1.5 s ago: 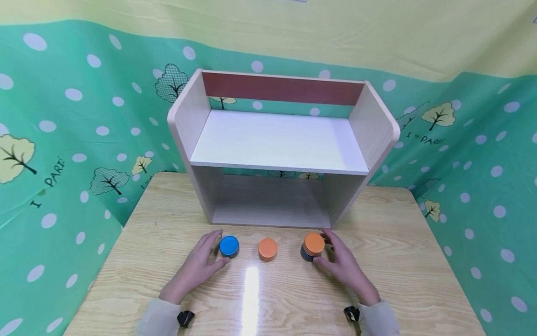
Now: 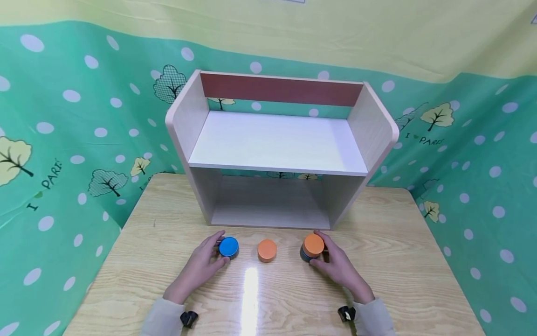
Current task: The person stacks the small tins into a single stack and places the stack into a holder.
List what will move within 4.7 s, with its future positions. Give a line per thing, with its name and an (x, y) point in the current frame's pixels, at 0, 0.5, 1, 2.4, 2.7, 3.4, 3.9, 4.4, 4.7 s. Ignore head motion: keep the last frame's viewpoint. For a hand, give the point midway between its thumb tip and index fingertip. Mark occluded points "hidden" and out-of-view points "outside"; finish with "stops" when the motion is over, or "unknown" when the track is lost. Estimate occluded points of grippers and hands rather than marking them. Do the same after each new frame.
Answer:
blue-lidded small round tin: (228, 247) (230, 245) (236, 242) (261, 238) (266, 237) (279, 234) (289, 233) (297, 234) (301, 235)
left hand: (222, 247) (223, 244) (228, 241) (255, 236) (260, 235) (274, 231) (284, 230) (294, 230) (299, 231)

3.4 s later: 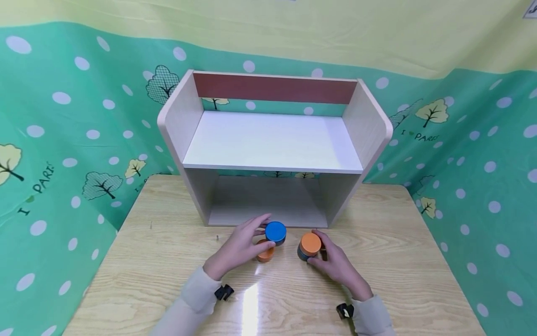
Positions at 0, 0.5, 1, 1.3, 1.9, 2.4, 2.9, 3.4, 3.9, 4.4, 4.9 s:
blue-lidded small round tin: (275, 233) (285, 233) (294, 233) (298, 233) (307, 237) (312, 238) stops
left hand: (270, 231) (280, 230) (290, 229) (295, 230) (305, 234) (310, 234) (311, 235) (309, 235) (295, 233) (273, 235) (262, 239)

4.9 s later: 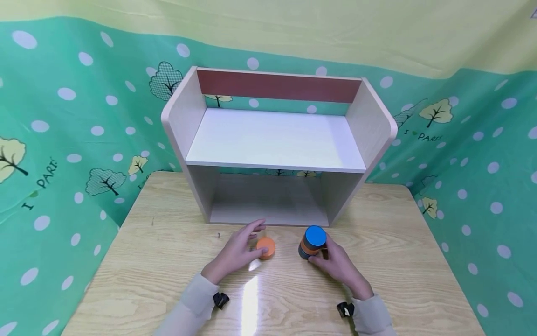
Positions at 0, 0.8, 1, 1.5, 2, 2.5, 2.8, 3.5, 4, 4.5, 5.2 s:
small round orange tin: (266, 247) (266, 248) (266, 248) (266, 248) (266, 248) (268, 246) (269, 244) (269, 242) (270, 240) stops

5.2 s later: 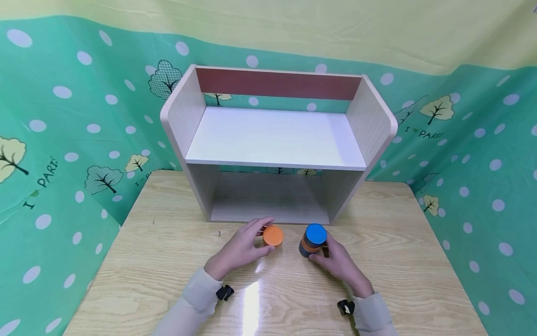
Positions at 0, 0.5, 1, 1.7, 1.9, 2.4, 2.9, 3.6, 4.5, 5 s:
small round orange tin: (274, 236) (274, 235) (275, 234) (276, 231) (277, 230) (278, 229) (282, 227) (290, 224) (302, 225) (308, 225)
left hand: (271, 236) (273, 235) (273, 233) (274, 231) (275, 230) (276, 229) (280, 226) (289, 222) (302, 223) (308, 223)

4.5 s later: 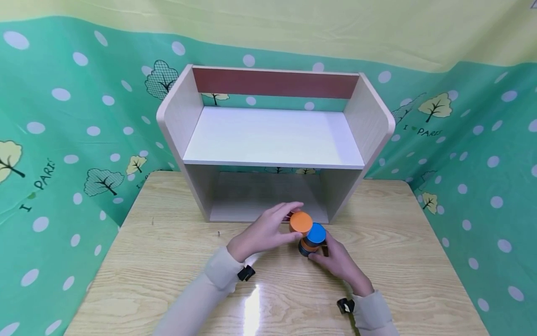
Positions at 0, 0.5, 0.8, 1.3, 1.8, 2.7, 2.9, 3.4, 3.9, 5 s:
small round orange tin: (300, 224) (307, 224) (310, 224) (313, 225) (316, 226) stops
left hand: (301, 222) (307, 222) (311, 222) (314, 223) (316, 224) (314, 225) (314, 226) (316, 226) (317, 227) (305, 230)

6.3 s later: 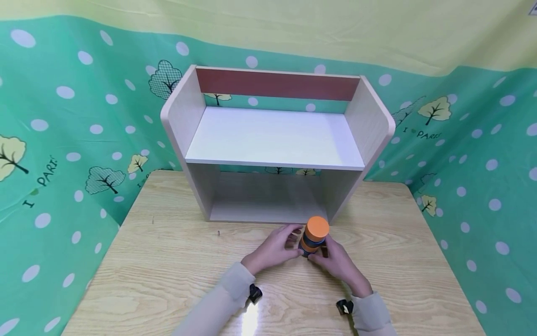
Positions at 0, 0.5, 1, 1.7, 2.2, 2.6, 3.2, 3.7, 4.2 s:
blue-lidded small round tin: (315, 240) (315, 240) (315, 240) (315, 240) (314, 240) (308, 239) (296, 238) (284, 238) (275, 240)
small round orange tin: (317, 229) (317, 229) (317, 229) (317, 228) (316, 229) (310, 227) (297, 226) (285, 225) (276, 226)
taller dark tin with orange top: (310, 248) (310, 248) (310, 249) (310, 249) (309, 248) (304, 247) (293, 246) (282, 247) (274, 248)
left hand: (301, 240) (304, 242) (305, 244) (305, 243) (304, 243) (298, 241) (288, 240) (277, 242) (268, 244)
right hand: (308, 248) (309, 248) (309, 247) (310, 247) (309, 247) (303, 245) (292, 244) (281, 244) (272, 245)

